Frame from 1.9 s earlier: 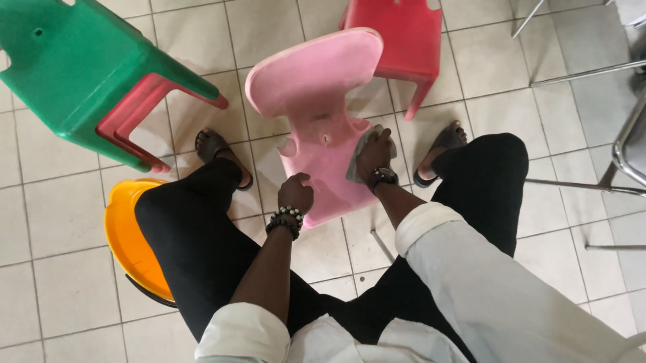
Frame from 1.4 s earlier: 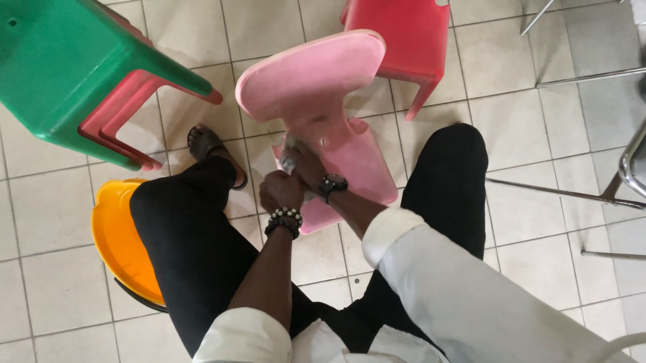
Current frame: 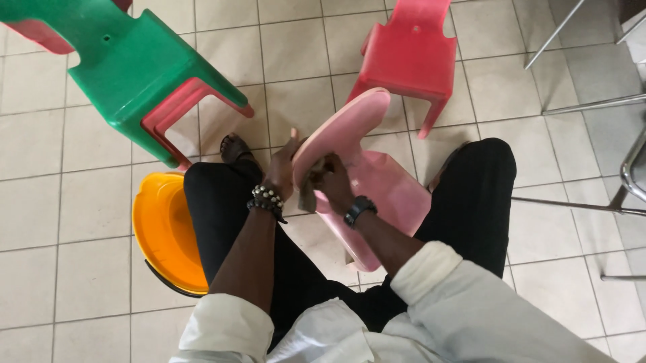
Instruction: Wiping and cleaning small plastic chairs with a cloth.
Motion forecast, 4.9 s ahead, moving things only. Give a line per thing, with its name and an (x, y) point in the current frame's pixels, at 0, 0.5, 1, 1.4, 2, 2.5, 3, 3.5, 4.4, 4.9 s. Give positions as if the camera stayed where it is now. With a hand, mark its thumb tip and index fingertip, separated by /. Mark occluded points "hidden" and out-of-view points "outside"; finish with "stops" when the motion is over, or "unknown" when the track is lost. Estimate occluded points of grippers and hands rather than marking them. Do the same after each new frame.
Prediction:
small pink plastic chair: (353, 179) (352, 184) (358, 178) (356, 183) (359, 177) (359, 163) (346, 175) (347, 187) (343, 176) (346, 172)
gray cleaning cloth: (311, 184) (371, 109) (305, 194) (346, 111) (352, 142) (337, 180) (361, 175) (338, 236) (331, 252) (406, 194)
left hand: (296, 135)/(319, 142) (294, 134)/(318, 142) (296, 137)/(314, 144) (297, 134)/(315, 137) (299, 134)/(316, 139) (293, 135)/(306, 140) (289, 137)/(301, 142) (299, 139)/(308, 146) (298, 132)/(294, 129) (301, 138)/(293, 136)
right hand: (311, 175)/(314, 163) (370, 111)/(383, 97) (309, 170)/(312, 160) (349, 112)/(352, 87) (351, 144)/(360, 130) (327, 199)/(346, 176) (346, 188)/(349, 181) (338, 232)/(347, 226) (327, 256)/(338, 257) (412, 191)/(415, 189)

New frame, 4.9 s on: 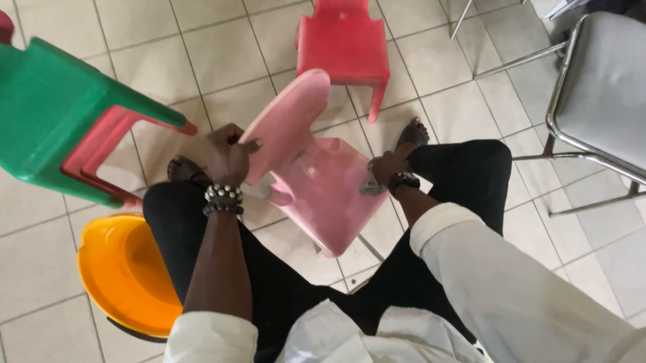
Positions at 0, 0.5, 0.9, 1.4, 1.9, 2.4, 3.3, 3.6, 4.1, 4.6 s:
small pink plastic chair: (311, 169) (309, 183) (297, 169) (295, 158) (296, 157) (292, 165) (296, 172) (296, 170) (296, 146) (276, 146)
gray cleaning cloth: (372, 179) (351, 184) (337, 174) (332, 179) (374, 129) (326, 151) (383, 118) (367, 123) (335, 147) (319, 219)
left hand: (258, 143)/(249, 142) (261, 159)/(256, 150) (198, 157)/(182, 143) (238, 139)/(216, 126) (195, 122)/(198, 97) (182, 128)/(195, 120) (167, 138)/(183, 137) (173, 129)/(184, 125) (170, 94)/(192, 101) (134, 82)/(159, 92)
right hand: (378, 175)/(380, 172) (355, 177)/(352, 175) (338, 168)/(349, 160) (345, 164)/(344, 163) (380, 124)/(393, 104) (328, 152)/(331, 146) (381, 116)/(385, 112) (366, 134)/(374, 127) (328, 137)/(329, 138) (314, 206)/(319, 198)

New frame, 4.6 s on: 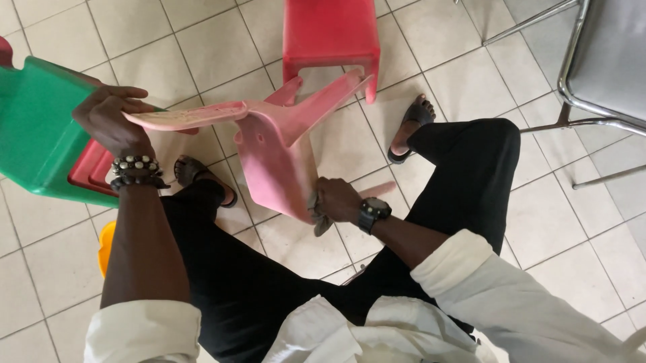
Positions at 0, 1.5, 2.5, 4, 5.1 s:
small pink plastic chair: (265, 143) (260, 138) (276, 141) (302, 168) (318, 209)
gray cleaning cloth: (319, 213) (340, 186) (369, 170) (319, 123) (287, 120)
left hand: (112, 95)/(140, 101) (119, 112)/(139, 99) (191, 136)/(178, 136) (266, 193)/(250, 175) (287, 160)/(292, 183)
right hand: (313, 200)/(318, 191) (335, 183)/(338, 175) (373, 144)/(376, 149) (312, 156)/(321, 112) (280, 128)/(285, 114)

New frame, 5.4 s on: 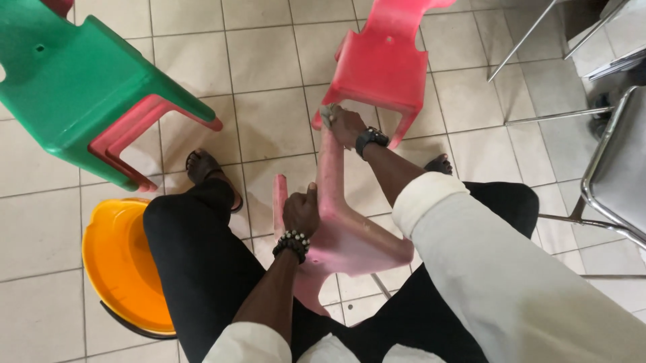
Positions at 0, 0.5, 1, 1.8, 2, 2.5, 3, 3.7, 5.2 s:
small pink plastic chair: (333, 242) (318, 235) (317, 231) (322, 222) (342, 217) (360, 230) (350, 224) (332, 213) (336, 194)
gray cleaning cloth: (329, 115) (355, 206) (340, 195) (386, 188) (378, 185) (344, 200) (398, 97) (376, 184) (341, 203)
left hand: (313, 184)/(312, 206) (284, 171)/(282, 187) (280, 170)/(277, 184) (265, 172)/(261, 167) (268, 178)/(257, 175) (300, 180)/(316, 207) (329, 182)/(329, 216) (323, 180)/(321, 182) (316, 174)/(323, 176)
right hand: (330, 115)/(331, 118) (357, 217)/(354, 211) (344, 209)/(336, 201) (388, 180)/(381, 190) (378, 176)/(385, 178) (334, 209)/(355, 182) (396, 96)/(406, 61) (363, 203)/(359, 178) (340, 217)/(341, 200)

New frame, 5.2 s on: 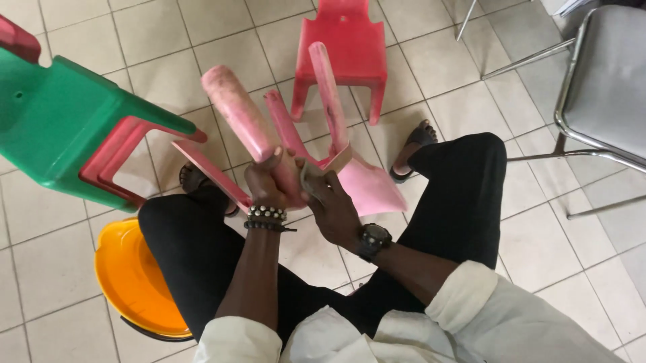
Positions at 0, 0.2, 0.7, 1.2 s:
gray cleaning cloth: (311, 175) (346, 135) (354, 143) (363, 96)
left hand: (279, 151)/(288, 153) (272, 154)/(281, 150) (270, 160)/(276, 152) (294, 183)/(294, 169)
right hand: (312, 188)/(310, 173) (332, 174)/(319, 161) (351, 153)/(356, 138) (386, 92)/(377, 79)

